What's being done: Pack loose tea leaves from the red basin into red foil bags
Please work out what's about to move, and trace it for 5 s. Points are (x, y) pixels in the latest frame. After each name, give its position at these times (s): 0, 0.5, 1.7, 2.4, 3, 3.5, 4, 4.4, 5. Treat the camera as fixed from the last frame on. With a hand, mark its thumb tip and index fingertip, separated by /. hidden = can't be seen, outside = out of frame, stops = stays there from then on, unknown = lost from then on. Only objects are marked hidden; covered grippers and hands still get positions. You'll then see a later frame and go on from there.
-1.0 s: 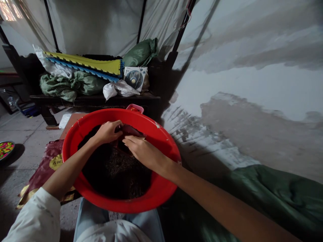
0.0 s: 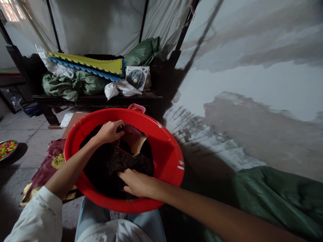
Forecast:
right hand: (123, 190)/(120, 181) (126, 153)/(125, 150) (127, 193)/(118, 181) (136, 142)/(126, 137) (138, 186)/(145, 180) (130, 197)/(121, 186) (131, 152)/(125, 144) (116, 183)/(112, 177) (138, 193)/(129, 185)

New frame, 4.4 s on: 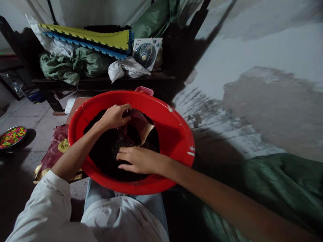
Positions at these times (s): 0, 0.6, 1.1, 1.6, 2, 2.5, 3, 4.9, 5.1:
red foil bag with gold label: (137, 126) (137, 126) (134, 123) (138, 125) (138, 127) (138, 127) (132, 126) (135, 144) (136, 142)
left hand: (127, 117)/(131, 112) (126, 116)/(130, 111) (126, 116)/(130, 111) (126, 116)/(130, 111) (125, 117)/(130, 111) (125, 116)/(130, 111) (125, 115)/(129, 110) (135, 125)/(140, 119) (132, 121)/(138, 116)
right hand: (120, 168)/(116, 162) (142, 176)/(133, 168) (137, 139)/(131, 134) (125, 152)/(129, 153) (133, 175)/(141, 166) (133, 171)/(129, 165) (139, 123)/(127, 119) unknown

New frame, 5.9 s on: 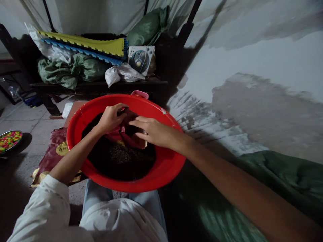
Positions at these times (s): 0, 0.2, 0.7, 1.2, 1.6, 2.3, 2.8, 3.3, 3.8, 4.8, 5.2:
red foil bag with gold label: (127, 134) (124, 131) (126, 121) (126, 111) (126, 116) (125, 120) (126, 120) (127, 119) (128, 120) (127, 126) (127, 127)
left hand: (126, 113)/(130, 108) (132, 114)/(131, 100) (130, 119)/(126, 115) (118, 99)/(111, 104) (108, 92)/(104, 99) (113, 94)/(109, 96) (115, 95)/(107, 102) (116, 96)/(110, 99) (122, 102)/(117, 101) (122, 107)/(122, 106) (127, 111)/(129, 108)
right hand: (134, 132)/(125, 126) (134, 127)/(124, 121) (131, 111)/(128, 98) (148, 104)/(140, 104) (148, 104)/(147, 93) (150, 103)/(149, 99) (150, 104)/(148, 100) (150, 104)/(147, 97) (148, 107)/(147, 105) (141, 108)/(138, 109) (135, 113)/(131, 111)

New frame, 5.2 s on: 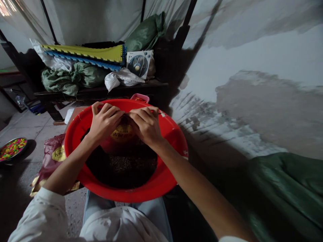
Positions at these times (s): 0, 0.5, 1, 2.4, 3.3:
left hand: (121, 116)/(124, 114) (121, 117)/(124, 116) (117, 114)/(120, 114) (114, 111)/(118, 110) (114, 110)/(114, 109)
right hand: (129, 118)/(125, 116) (130, 117)/(124, 116) (133, 115)/(129, 113) (142, 113)/(141, 112) (141, 113)/(140, 112)

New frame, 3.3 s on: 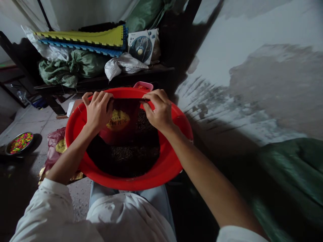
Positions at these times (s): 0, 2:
right hand: (141, 101)/(141, 100) (117, 155)/(115, 139)

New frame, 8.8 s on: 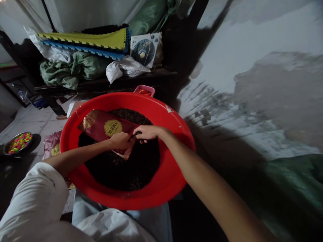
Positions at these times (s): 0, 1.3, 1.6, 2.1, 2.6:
red foil bag with gold label: (109, 130) (104, 120) (103, 125) (104, 106) (109, 101)
left hand: (133, 140)/(128, 143) (116, 113)/(115, 118) (122, 130)/(121, 133) (124, 123)/(121, 127) (126, 120)/(121, 115)
right hand: (135, 140)/(134, 141) (129, 115)/(131, 119) unknown

